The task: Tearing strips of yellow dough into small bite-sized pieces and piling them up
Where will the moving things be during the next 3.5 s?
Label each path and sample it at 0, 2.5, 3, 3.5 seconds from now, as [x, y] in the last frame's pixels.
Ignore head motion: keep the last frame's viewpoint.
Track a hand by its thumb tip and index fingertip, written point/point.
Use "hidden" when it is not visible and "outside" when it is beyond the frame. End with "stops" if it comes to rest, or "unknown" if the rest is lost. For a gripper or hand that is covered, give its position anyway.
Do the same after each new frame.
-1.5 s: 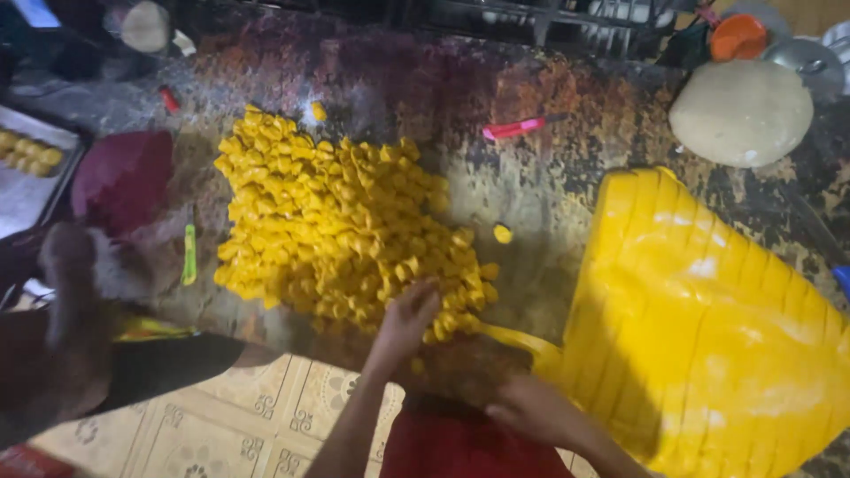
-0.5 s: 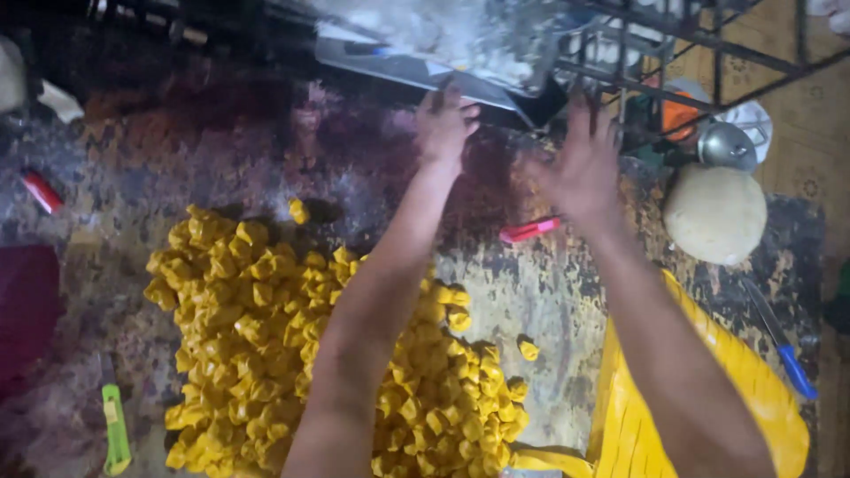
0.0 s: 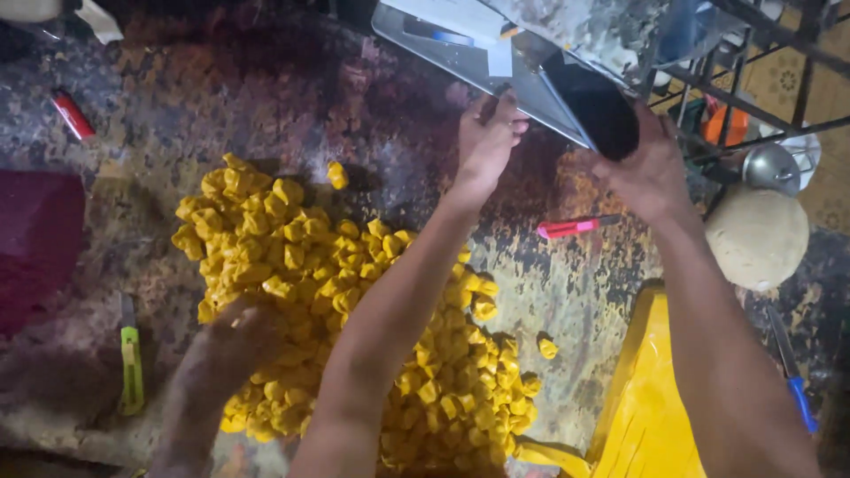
black smartphone: [594, 106] [609, 129] [546, 93] [609, 123]
right hand: [587, 160]/[628, 105] [607, 131]/[637, 100] [567, 109]/[562, 89] [537, 123]/[539, 101]

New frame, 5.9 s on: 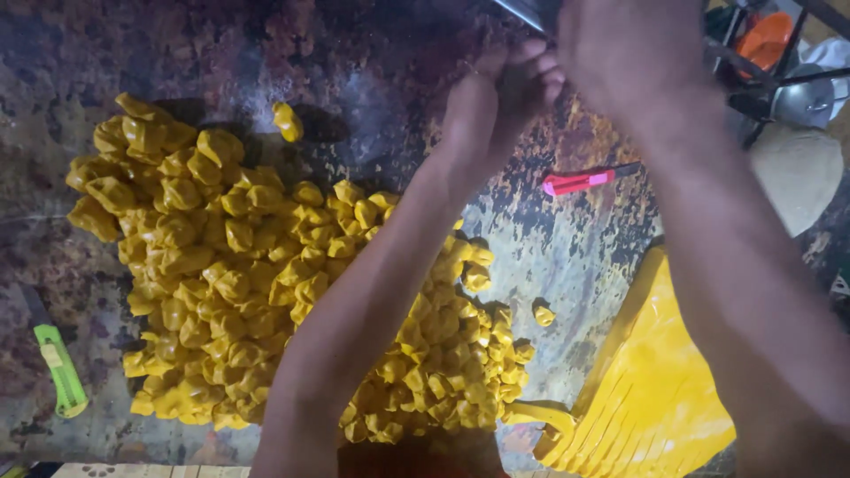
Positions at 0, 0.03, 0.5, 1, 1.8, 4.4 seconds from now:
black smartphone: [547, 13] [546, 12] [691, 39] stops
left hand: [508, 50]/[544, 52] [508, 43]/[545, 46] [522, 34]/[540, 36] [527, 41]/[541, 33] [495, 309]/[502, 305] [536, 278]/[551, 265]

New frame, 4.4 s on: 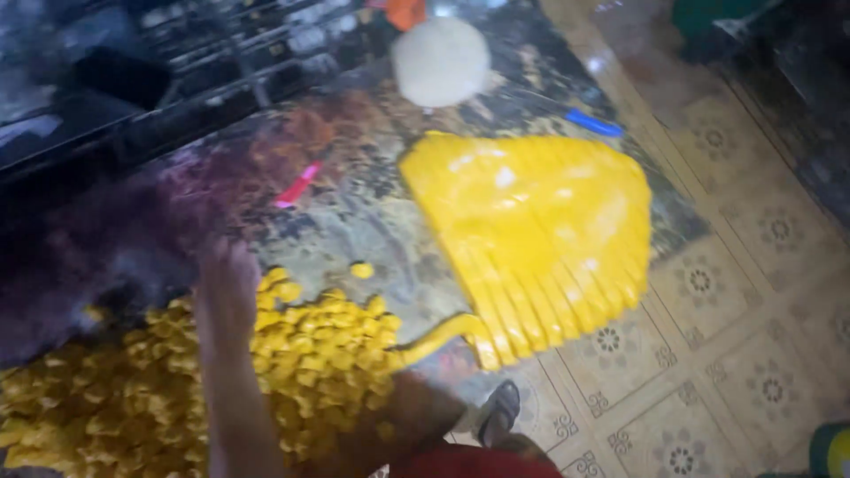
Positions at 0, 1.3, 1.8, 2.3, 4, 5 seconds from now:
yellow dough strip: [441, 337] [453, 337] [458, 347] [453, 382] hidden hidden
left hand: [222, 258]/[236, 243] [444, 380]/[442, 364] [468, 373]/[451, 365] [443, 414]/[446, 414] [446, 379]/[440, 380] [451, 367]/[464, 374]
right hand: [552, 466]/[547, 455] [644, 411]/[638, 398] [479, 343]/[476, 321] [490, 388]/[472, 372] [487, 347]/[471, 346] [469, 368]/[445, 357]

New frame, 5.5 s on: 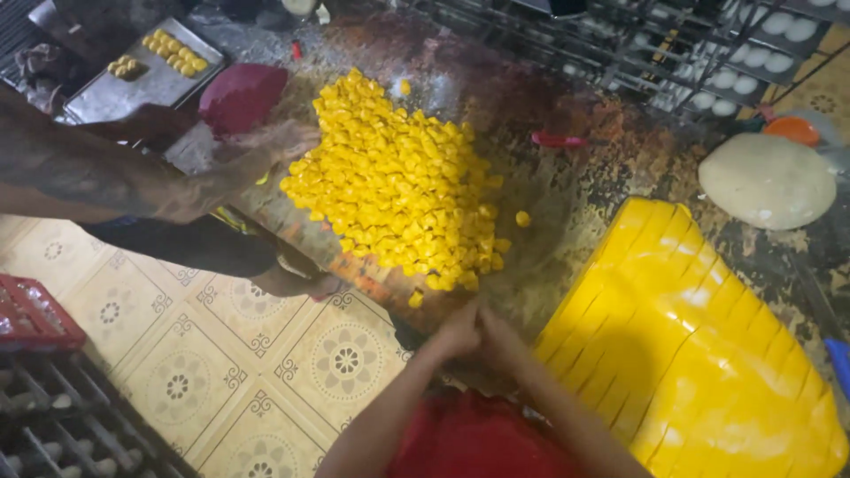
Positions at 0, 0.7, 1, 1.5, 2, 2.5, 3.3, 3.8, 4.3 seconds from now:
left hand: [483, 329]/[483, 310] [468, 286]/[460, 253] [478, 318]/[471, 340] [477, 306]/[471, 292] [463, 293]/[457, 300] [477, 329]/[476, 352] [481, 332]/[474, 356] [411, 315]/[408, 303] [406, 385]/[414, 380]
right hand: [460, 349]/[470, 315] [480, 317]/[489, 296] [453, 357]/[465, 347] [495, 295]/[476, 311] [454, 354]/[462, 351] [466, 362]/[473, 348] [464, 372]/[475, 349] [492, 325]/[508, 335] [498, 357]/[499, 345]

